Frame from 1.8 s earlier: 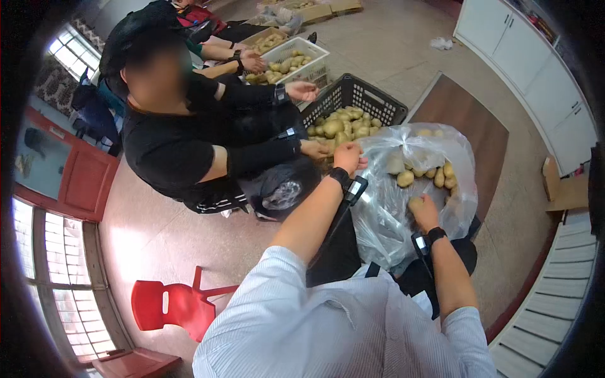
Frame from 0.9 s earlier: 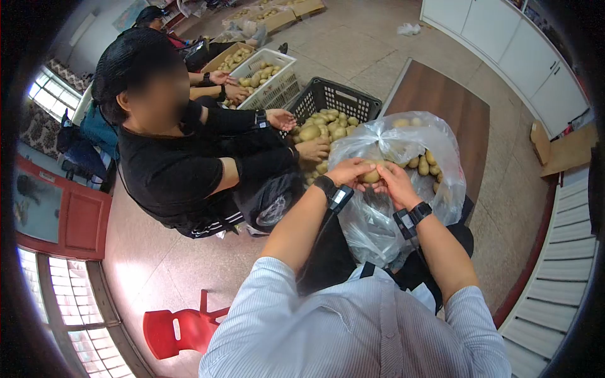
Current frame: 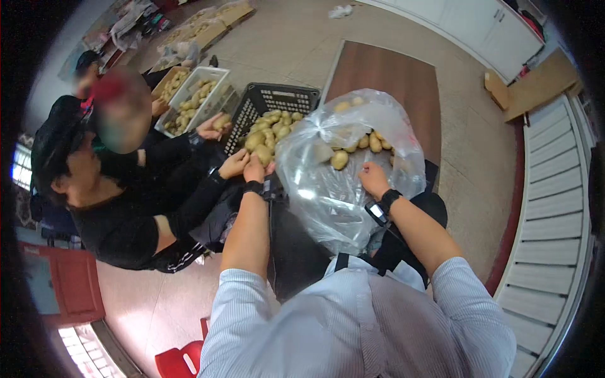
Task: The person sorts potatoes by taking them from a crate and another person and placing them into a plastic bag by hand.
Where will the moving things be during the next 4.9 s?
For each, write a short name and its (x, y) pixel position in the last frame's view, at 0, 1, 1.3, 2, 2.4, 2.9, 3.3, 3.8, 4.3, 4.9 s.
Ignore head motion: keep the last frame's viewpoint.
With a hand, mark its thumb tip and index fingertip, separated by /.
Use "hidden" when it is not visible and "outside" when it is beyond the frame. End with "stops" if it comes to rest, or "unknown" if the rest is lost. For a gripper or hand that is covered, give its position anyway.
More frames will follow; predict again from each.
yellow potato: hidden hidden hidden (351, 176) (329, 175) (306, 166) (262, 164) hidden hidden hidden
yellow potato: hidden hidden hidden hidden hidden hidden hidden hidden (363, 179) (319, 169)
left hand: (257, 153)/(263, 156) (299, 147)/(302, 149) (302, 147)/(305, 149) (304, 160)/(305, 161) (321, 169)/(319, 164) (297, 150)/(309, 158) (254, 156)/(261, 158) (265, 171)/(257, 171) (271, 160)/(272, 161) (296, 155)/(298, 159)
right hand: (361, 173)/(364, 166) (389, 145)/(388, 140) (384, 156)/(388, 152) (352, 186)/(350, 169) (333, 168)/(328, 173) (329, 176)/(330, 177) (361, 179)/(363, 166) (362, 191)/(364, 176) (361, 186)/(362, 167) (323, 169)/(322, 172)

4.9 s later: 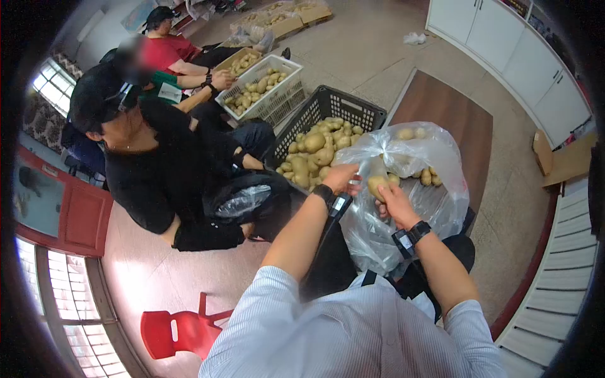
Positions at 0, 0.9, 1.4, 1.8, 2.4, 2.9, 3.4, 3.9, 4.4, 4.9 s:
clear plastic bag of potatoes: (401, 191) (401, 191) (401, 191) (401, 191) (402, 196) (399, 190) (410, 181) (413, 183) stops
yellow potato: (377, 185) (334, 159) (328, 173) hidden hidden hidden hidden hidden hidden hidden
left hand: (358, 166)/(357, 170) (327, 151)/(335, 156) (319, 157)/(321, 160) (352, 163)/(354, 165) (375, 183)/(373, 177) (369, 167)/(370, 158) (369, 160)/(371, 146) (371, 168)/(371, 156) (367, 196)/(370, 176) (376, 170)/(372, 164)
right hand: (381, 186)/(378, 189) (387, 215)/(393, 208) (396, 230)/(402, 227) (410, 217)/(410, 215) (401, 234)/(399, 231) (410, 162)/(409, 157) (444, 144)/(443, 143) (419, 162)/(418, 159) (397, 153)/(398, 144) (380, 187)/(379, 181)

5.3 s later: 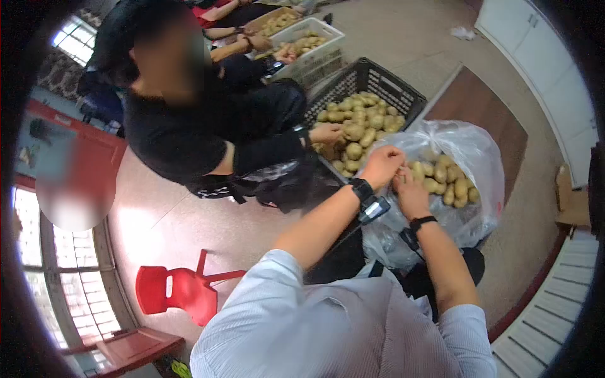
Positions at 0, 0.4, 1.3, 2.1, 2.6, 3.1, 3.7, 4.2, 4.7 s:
yellow potato: hidden (403, 190) (403, 190) (403, 190) (416, 192) (408, 205) (376, 140) (354, 136) hidden
left hand: (402, 156)/(402, 159) (399, 155)/(400, 160) (399, 156)/(399, 160) (397, 156)/(398, 158) (397, 156)/(398, 159) (422, 187)/(417, 192) (367, 130)/(375, 136) (358, 146)/(345, 139) (364, 136)/(366, 135)
right hand: (399, 185)/(399, 175) (405, 193)/(402, 182) (409, 197)/(409, 187) (410, 205)/(411, 191) (413, 204)/(425, 184) (420, 196)/(410, 196) (418, 211)/(423, 200) (421, 218)/(429, 202) (418, 218)/(427, 207)

